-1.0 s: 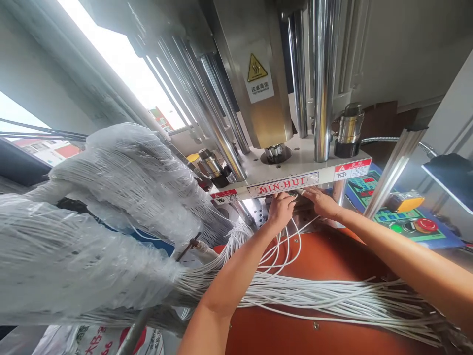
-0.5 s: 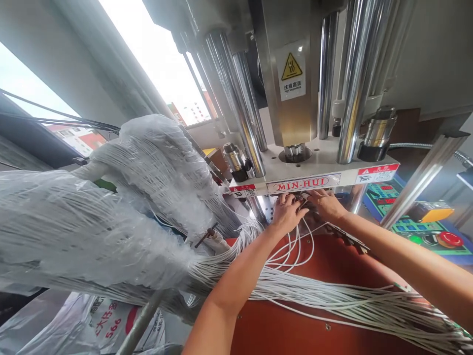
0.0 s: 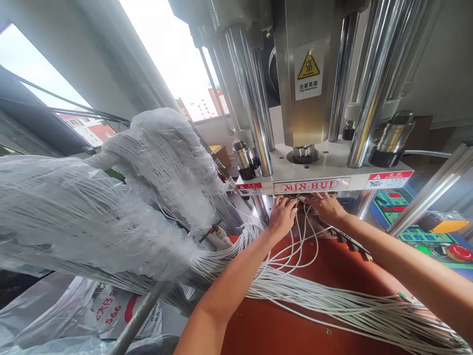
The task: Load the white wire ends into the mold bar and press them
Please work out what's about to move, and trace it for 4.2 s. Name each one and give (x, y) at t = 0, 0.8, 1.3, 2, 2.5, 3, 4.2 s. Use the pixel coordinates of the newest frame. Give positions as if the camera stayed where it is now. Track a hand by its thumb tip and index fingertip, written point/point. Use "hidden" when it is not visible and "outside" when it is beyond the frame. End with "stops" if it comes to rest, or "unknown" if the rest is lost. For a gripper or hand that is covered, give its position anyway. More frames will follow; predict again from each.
metal mold bar: (305, 200) (301, 201) (300, 200) (320, 200) stops
small bunch of white wires: (301, 240) (300, 239) (299, 236) (301, 220) stops
left hand: (298, 210)/(300, 201) (294, 209)/(295, 201) (291, 209)/(294, 204) (332, 234)/(336, 239) (341, 263)/(348, 266) (342, 270)/(353, 270) (343, 278)/(354, 274)
right hand: (318, 204)/(300, 197) (317, 205)/(301, 196) (317, 204)/(300, 194) (395, 248)/(383, 235) (399, 276)/(372, 248) (407, 280)/(380, 256) (412, 283)/(395, 256)

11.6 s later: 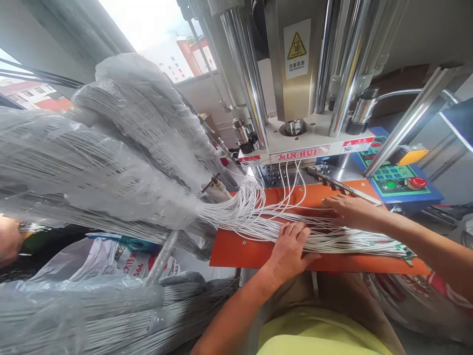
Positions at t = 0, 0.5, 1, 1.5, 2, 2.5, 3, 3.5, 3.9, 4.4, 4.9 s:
metal mold bar: (340, 185) (340, 185) (340, 185) (340, 185) (340, 185) (340, 185) (340, 185) (335, 188) (332, 190) (330, 192) (327, 192)
white wire with green tip: hidden hidden hidden hidden (316, 211) (361, 203) (366, 202) (344, 192) (327, 189) (332, 200) (337, 203)
white wire with green tip: hidden hidden hidden hidden hidden hidden hidden (334, 188) (319, 185) (323, 188) (327, 190)
left hand: (321, 256)/(312, 230) (325, 259)/(318, 230) (342, 257)/(332, 225) (340, 256)/(327, 230) (326, 244)/(320, 217) (358, 208)/(354, 213) (377, 209)/(367, 215) (355, 193)/(349, 197) (338, 194)/(338, 193) (336, 203)/(340, 204) (335, 204)/(342, 203)

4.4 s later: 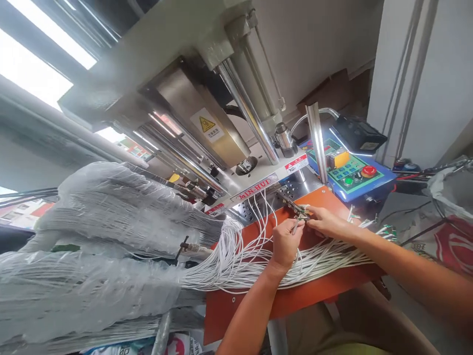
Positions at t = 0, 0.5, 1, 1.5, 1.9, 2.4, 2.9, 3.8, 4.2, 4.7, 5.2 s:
white wire with green tip: (298, 223) (303, 224) (297, 233) stops
white wire with green tip: (283, 215) (289, 216) (294, 216) (286, 205) (284, 205) (287, 215) (290, 216) (284, 201) (289, 193) (282, 189) (290, 224)
left hand: (301, 225)/(305, 224) (301, 226)/(308, 222) (303, 223)/(304, 215) (294, 218)/(290, 207) (287, 216)/(284, 215) (293, 217)/(292, 220) (298, 217)/(296, 219) (294, 206)/(291, 206) (291, 190)/(293, 193) (288, 192)/(289, 189) (290, 216)/(290, 214)
right hand: (309, 225)/(302, 219) (305, 223)/(296, 212) (299, 225)/(301, 218) (302, 223)/(303, 220) stops

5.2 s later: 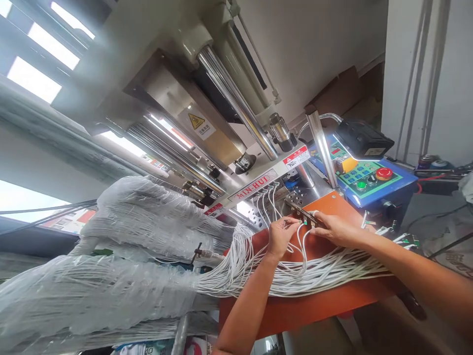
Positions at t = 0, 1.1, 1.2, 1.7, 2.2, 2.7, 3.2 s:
white wire with green tip: hidden hidden hidden hidden (277, 208) (288, 214) (289, 214)
left hand: (298, 222)/(298, 221) (296, 221)/(299, 219) (296, 220)/(299, 218) (288, 215)/(294, 214) (277, 208)/(278, 203) (291, 216)/(292, 215) (292, 216)/(294, 215)

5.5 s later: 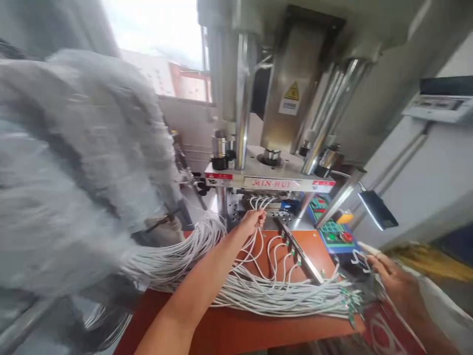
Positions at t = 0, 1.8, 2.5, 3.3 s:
metal mold bar: (265, 200) hidden (311, 233) (301, 238)
small bunch of white wires: (259, 210) (269, 211) (196, 217) hidden
white wire with green tip: (271, 241) (271, 241) (271, 241) (264, 254)
left hand: (267, 208)/(266, 215) (277, 210)/(274, 221) (195, 193)/(182, 200) (285, 244)/(291, 235)

